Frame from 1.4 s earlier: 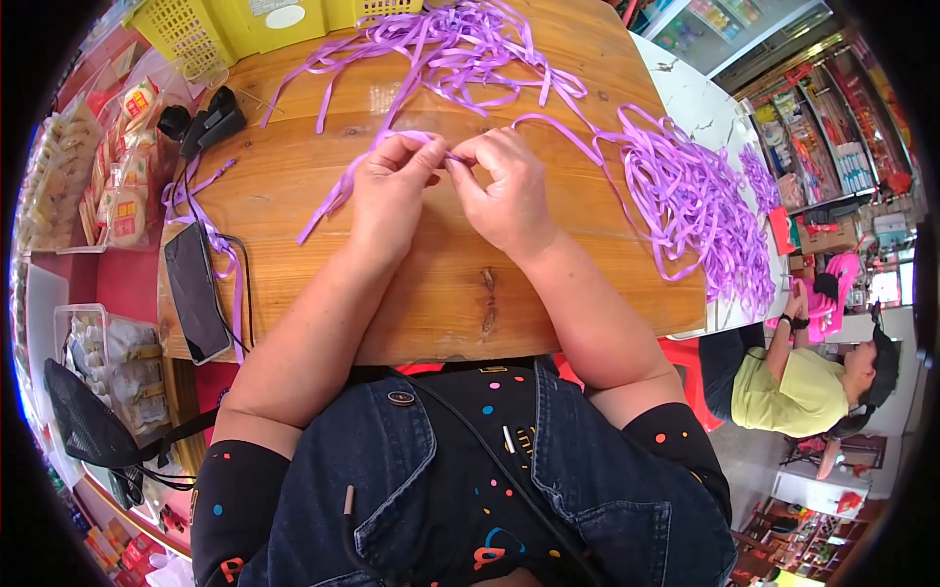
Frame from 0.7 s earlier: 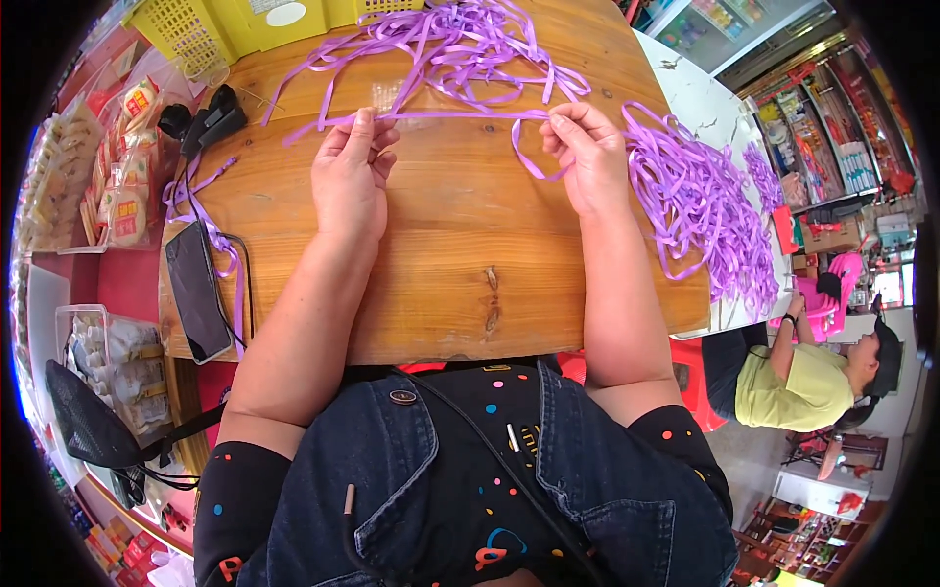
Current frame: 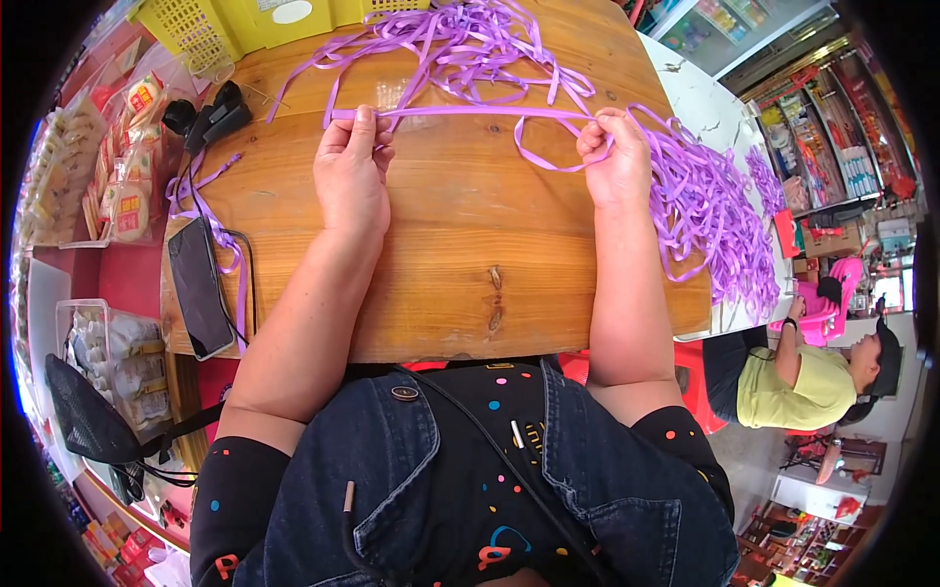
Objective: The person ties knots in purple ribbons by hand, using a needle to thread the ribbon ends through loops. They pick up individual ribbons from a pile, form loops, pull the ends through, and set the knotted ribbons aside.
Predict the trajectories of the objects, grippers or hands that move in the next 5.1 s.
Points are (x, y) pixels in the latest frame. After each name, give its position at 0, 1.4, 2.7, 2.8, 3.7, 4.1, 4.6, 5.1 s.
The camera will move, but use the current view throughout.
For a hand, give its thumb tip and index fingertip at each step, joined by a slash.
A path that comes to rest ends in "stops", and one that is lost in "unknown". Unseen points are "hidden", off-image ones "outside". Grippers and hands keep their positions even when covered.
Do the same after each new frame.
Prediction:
purple ribbon: (470, 110) (471, 140) (481, 100) (460, 125) (461, 141) (467, 133) (472, 129) (423, 186)
left hand: (361, 107)/(370, 114) (447, 144)/(453, 150) (361, 114)/(365, 114) (376, 117)/(375, 108) (435, 137)/(438, 149) (419, 128)/(422, 138) (443, 138)/(444, 150) (470, 161)/(476, 148)
right hand: (602, 116)/(601, 113) (510, 147)/(506, 137) (606, 110)/(604, 103) (593, 113)/(591, 104) (516, 149)/(519, 143) (557, 128)/(560, 120) (580, 116)/(584, 104) (497, 158)/(495, 148)

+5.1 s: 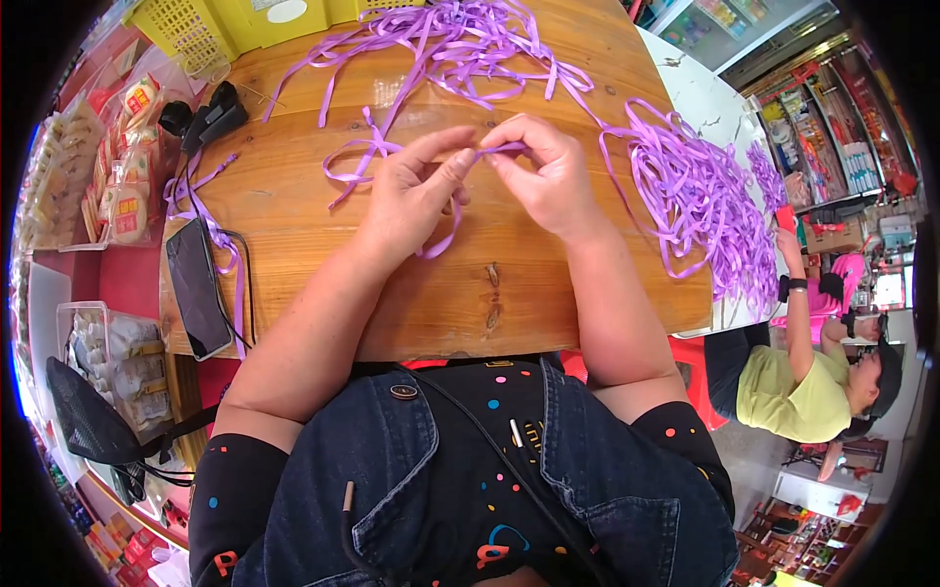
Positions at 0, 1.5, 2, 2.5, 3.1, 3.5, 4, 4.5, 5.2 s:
right hand: (493, 154)/(491, 144) (489, 160)/(483, 148) (483, 165)/(476, 144) (482, 165)/(473, 151) (491, 156)/(488, 143) (486, 166)/(473, 156) (472, 163)/(477, 125) (475, 150)/(475, 141) (484, 146)/(484, 144)

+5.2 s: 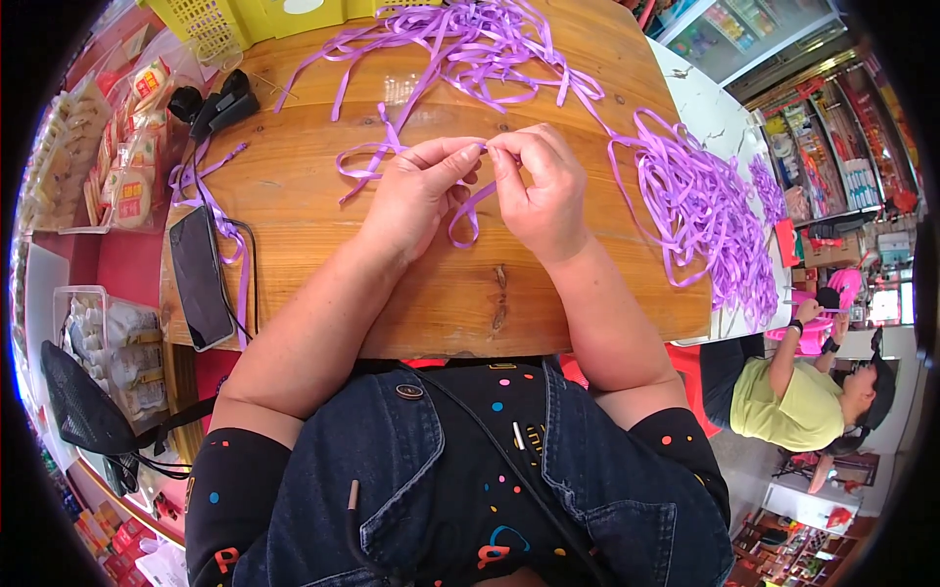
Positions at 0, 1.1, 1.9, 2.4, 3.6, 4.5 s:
purple ribbon: (441, 188) (447, 184) (408, 178) (345, 189) (332, 179) (348, 166)
long metal needle: hidden hidden hidden (272, 82) (275, 93) (358, 106)
left hand: (470, 149)/(481, 144) (474, 151)/(479, 135) (464, 136)/(457, 133) (484, 162)/(467, 136) (469, 149)/(459, 120) (441, 126)/(436, 121)
right hand: (499, 148)/(501, 146) (495, 150)/(491, 151) (497, 125)/(493, 121) (303, 97)/(310, 88) (325, 96)/(326, 92) (370, 107)/(377, 113)

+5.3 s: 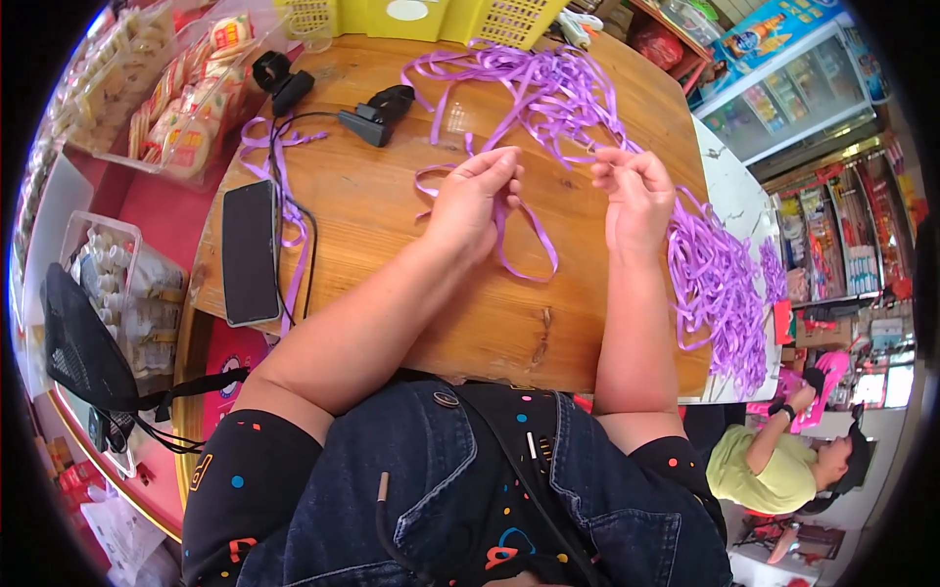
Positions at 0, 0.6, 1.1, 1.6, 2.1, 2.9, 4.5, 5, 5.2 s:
purple ribbon: (492, 208) (509, 214) (508, 215) (516, 218) (516, 219) (516, 220) (509, 219) stops
long metal needle: (544, 155) (618, 181) (618, 183) (630, 187) (624, 190) (636, 193) (581, 203) (588, 204) (591, 204)
left hand: (508, 155)/(516, 153) (523, 175)/(542, 170) (525, 180)/(541, 172) (534, 188)/(545, 182) (534, 191)/(545, 187) (537, 191)/(543, 198) (544, 203)/(543, 215) (543, 205)/(540, 211) (543, 203)/(539, 205)
right hand: (619, 162)/(618, 164) (615, 175)/(615, 182) (622, 172)/(613, 178) (665, 178)/(650, 179) (652, 182)/(634, 181) (663, 190)/(644, 187) (556, 206)/(547, 194) (554, 200)/(556, 207) (553, 199)/(554, 208)

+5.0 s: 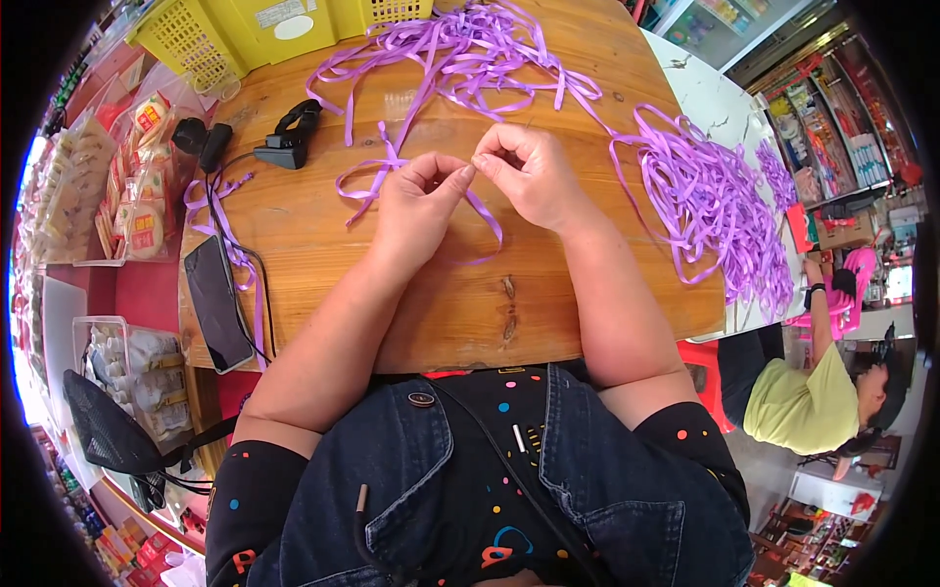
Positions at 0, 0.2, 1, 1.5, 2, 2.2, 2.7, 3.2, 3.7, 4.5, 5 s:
right hand: (478, 161)/(484, 167) (479, 160)/(484, 169) (527, 158)/(524, 168) (489, 178)/(479, 170) (489, 163)/(506, 173) (488, 161)/(504, 179) (488, 164)/(479, 153) (490, 162)/(492, 164) (492, 159)/(500, 173) (502, 147)/(509, 164) (508, 140)/(509, 155)

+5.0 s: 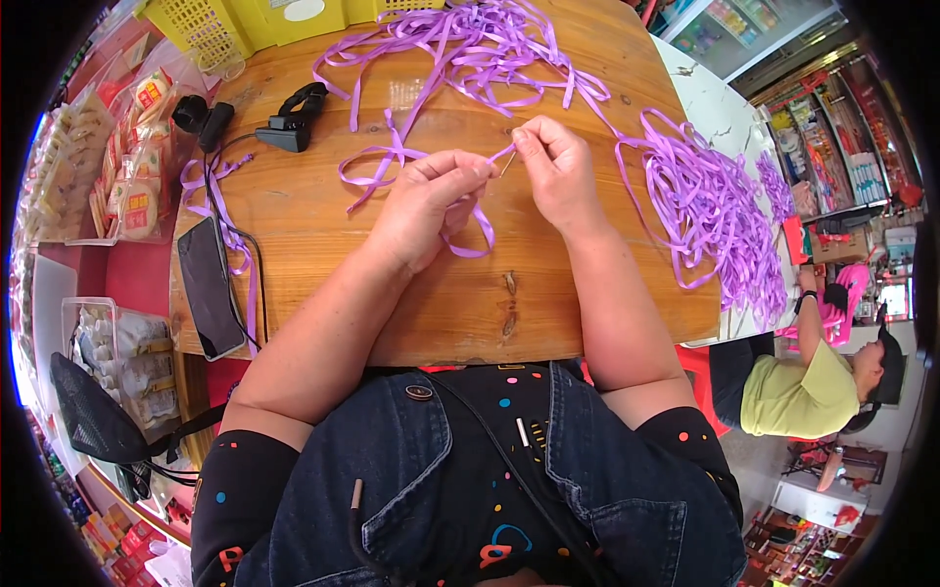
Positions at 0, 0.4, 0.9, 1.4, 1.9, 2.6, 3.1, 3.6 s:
purple ribbon: (435, 191) (435, 181) (440, 181) (439, 182) (441, 164) (443, 164) (440, 162) (434, 159)
long metal needle: (511, 157) hidden hidden hidden (522, 132) (522, 132) (522, 132) hidden
left hand: (483, 170)/(492, 174) (468, 162)/(474, 152) (473, 174)/(467, 172) (474, 176)/(471, 174) (473, 162)/(474, 160) (477, 160)/(481, 162) (482, 162)/(482, 164) (474, 155)/(472, 160)
right hand: (517, 134)/(517, 150) (491, 157)/(491, 157) (492, 165)/(493, 162) (490, 167)/(490, 164) (491, 153)/(485, 169) (494, 153)/(489, 155) stops

